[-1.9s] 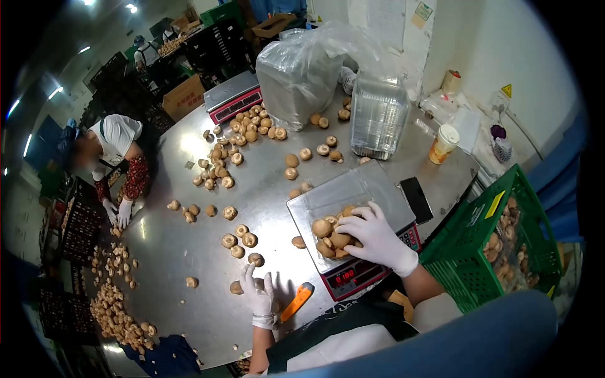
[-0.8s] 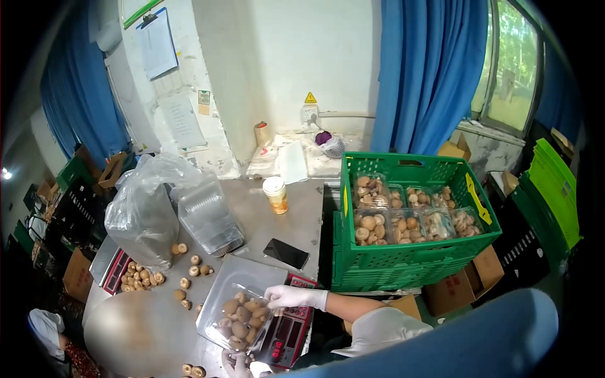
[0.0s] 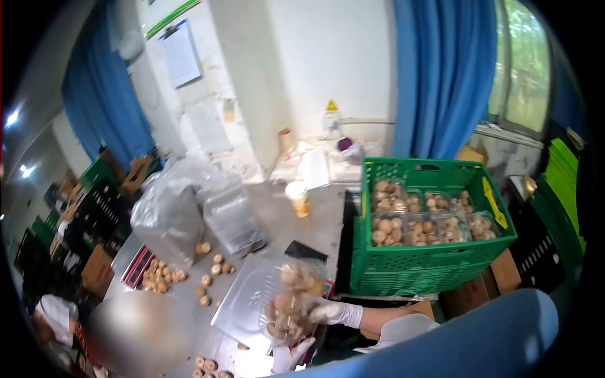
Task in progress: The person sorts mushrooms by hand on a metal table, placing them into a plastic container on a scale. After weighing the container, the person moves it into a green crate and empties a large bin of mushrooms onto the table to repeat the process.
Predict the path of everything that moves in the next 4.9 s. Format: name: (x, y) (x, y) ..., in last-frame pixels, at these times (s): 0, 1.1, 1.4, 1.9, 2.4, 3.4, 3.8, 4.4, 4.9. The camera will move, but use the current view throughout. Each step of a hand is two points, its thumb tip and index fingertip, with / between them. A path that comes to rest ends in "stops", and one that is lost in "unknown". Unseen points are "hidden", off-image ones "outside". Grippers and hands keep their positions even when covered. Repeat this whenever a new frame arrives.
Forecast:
clear plastic clamshell container: (292, 308) (386, 197) hidden hidden hidden hidden hidden hidden hidden
left hand: (309, 340)/(286, 319) (252, 338)/(238, 328) outside/(234, 368) unknown
right hand: (309, 313)/(289, 303) (389, 175)/(389, 167) (270, 206)/(266, 203) (219, 217)/(221, 213) (231, 212)/(233, 213) (240, 209)/(243, 210) (241, 202)/(242, 203) (271, 286)/(264, 288) outside

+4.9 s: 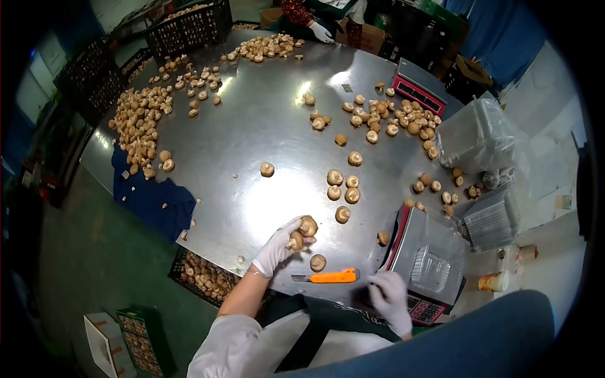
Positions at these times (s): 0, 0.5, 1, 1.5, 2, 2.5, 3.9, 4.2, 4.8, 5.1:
brown mushroom: (296, 241) (277, 246) (299, 244) (322, 240) (348, 236) hidden hidden hidden hidden hidden
brown mushroom: (307, 226) (285, 235) (306, 232) (330, 229) (355, 225) hidden hidden hidden hidden hidden
brown mushroom: (319, 263) (336, 242) hidden hidden hidden hidden hidden hidden hidden hidden
brown mushroom: (342, 215) (342, 215) (347, 218) (366, 235) (393, 260) hidden hidden hidden hidden hidden
brown mushroom: (334, 192) (334, 192) (334, 193) (323, 200) (359, 210) hidden hidden hidden hidden hidden
brown mushroom: (268, 169) (268, 169) (268, 169) (268, 169) (268, 169) (268, 169) (310, 177) (396, 217) hidden hidden
brown mushroom: (383, 238) (383, 238) (383, 238) (383, 238) (383, 238) (383, 238) (302, 191) (379, 228) hidden hidden
left hand: (298, 220)/(308, 218) (282, 227)/(291, 225) (333, 201)/(333, 185) (329, 204)/(322, 194) (356, 209)/(365, 211) (450, 276)/(460, 258) (303, 173)/(314, 178) (389, 214)/(396, 210) (420, 253)/(428, 234) (345, 223)/(329, 190)
right hand: (372, 288)/(372, 279) (333, 244)/(330, 239) (341, 222)/(346, 208) (320, 224)/(328, 208) (390, 266)/(388, 246) (442, 289)/(454, 274) (409, 270)/(410, 258) (444, 281)/(448, 271) (467, 289)/(473, 280) (465, 248)/(468, 236)

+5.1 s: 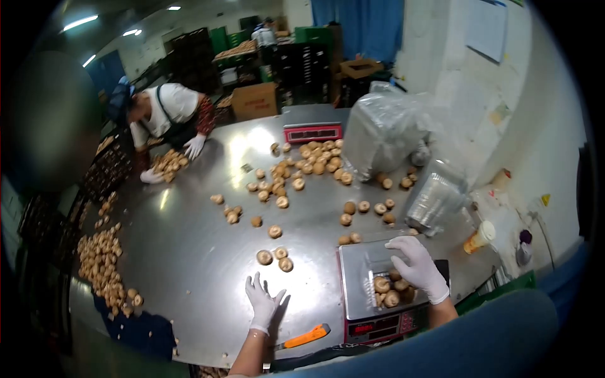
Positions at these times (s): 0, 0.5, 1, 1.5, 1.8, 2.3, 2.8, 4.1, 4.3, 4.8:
bunch of three mushrooms: (277, 258) (280, 261) (230, 302) hidden hidden hidden hidden hidden hidden hidden
brown mushroom: (274, 232) (274, 232) (274, 232) (274, 232) (274, 232) (274, 233) (163, 357) hidden hidden hidden
left hand: (288, 291)/(260, 273) (296, 273)/(285, 247) (237, 301)/(224, 293) (171, 368)/(173, 374) (181, 303)/(164, 297) (280, 242)/(278, 228) (167, 352)/(156, 354) (207, 331)/(192, 327) (201, 332)/(183, 328) (155, 317)/(136, 322)
right hand: (395, 260)/(391, 249) (375, 276)/(369, 266) (385, 294)/(381, 283) (358, 298)/(346, 289) (366, 301)/(360, 291) (418, 305)/(418, 294) (378, 289)/(372, 281) (288, 320)/(282, 314) (261, 304)/(256, 298) (249, 265)/(261, 252)

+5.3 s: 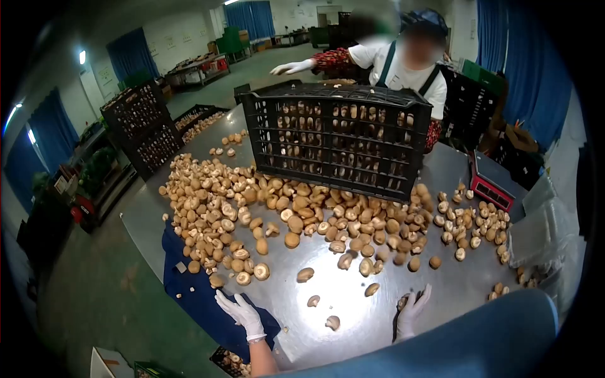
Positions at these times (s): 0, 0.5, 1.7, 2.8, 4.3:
left hand: (236, 295)/(217, 291) (233, 296)/(216, 292) (234, 296)/(219, 290) (234, 295)/(220, 289) (363, 304)/(359, 292)
right hand: (412, 294)/(426, 286) (412, 294)/(427, 285) (410, 294)/(424, 283) (409, 295)/(422, 283) (402, 296)/(405, 286)

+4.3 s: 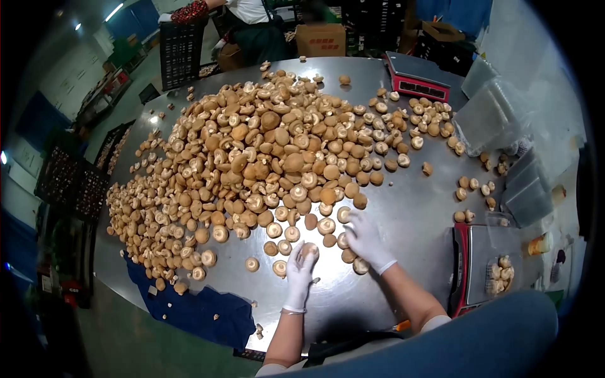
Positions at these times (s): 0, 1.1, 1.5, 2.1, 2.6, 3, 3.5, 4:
handful of brown mushrooms: (309, 251) (324, 208) (327, 220) (330, 219) (358, 200) (410, 228) (509, 256) hidden
handful of brown mushrooms: (346, 217) (353, 188) (367, 207) (390, 177) (404, 200) (445, 263) (531, 277) hidden
left hand: (311, 252)/(303, 241) (334, 207)/(326, 188) (326, 212)/(330, 200) (343, 216)/(342, 204) (364, 207)/(362, 197) (420, 219)/(417, 212) (512, 263)/(510, 249) (508, 242)/(512, 223)
right hand: (349, 230)/(348, 218) (351, 197)/(350, 180) (366, 212)/(361, 199) (385, 180)/(386, 170) (413, 185)/(399, 190) (462, 252)/(438, 251) (529, 280)/(534, 264) (531, 270)/(530, 257)

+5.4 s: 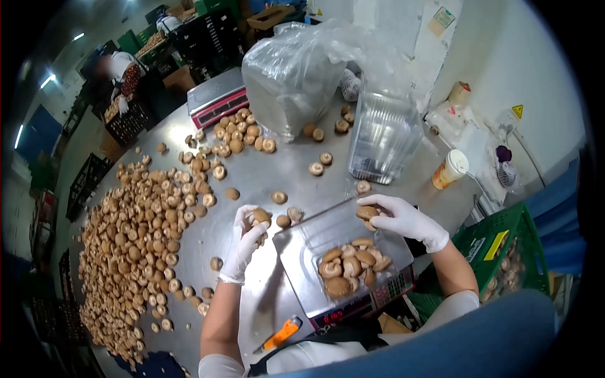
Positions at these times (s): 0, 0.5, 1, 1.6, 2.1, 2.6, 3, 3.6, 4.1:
clear plastic clamshell container: (350, 260) (350, 260) (350, 260) (350, 260) (350, 260) (350, 260) (348, 265) (341, 272) (361, 343)
small handful of mushrooms: (259, 222) (250, 287) (252, 287) (245, 309) stops
small handful of mushrooms: (368, 215) (350, 253) (346, 256) (346, 256) (346, 256) (346, 256) (346, 256) hidden hidden
left hand: (264, 222)/(257, 209) (250, 284)/(243, 278) (253, 281)/(244, 270) (309, 287)/(300, 269) (337, 288)/(336, 271) (338, 304)/(335, 283) (330, 312)/(322, 297) (311, 309)/(305, 300) (338, 345)/(340, 326)
right hand: (371, 222)/(358, 204) (362, 254)/(349, 238) (389, 257)/(383, 241) (383, 273)/(381, 262) (344, 267)/(335, 247) (354, 258)/(347, 234) (389, 215)/(378, 201) (379, 286)/(378, 281) (404, 334)/(404, 337)

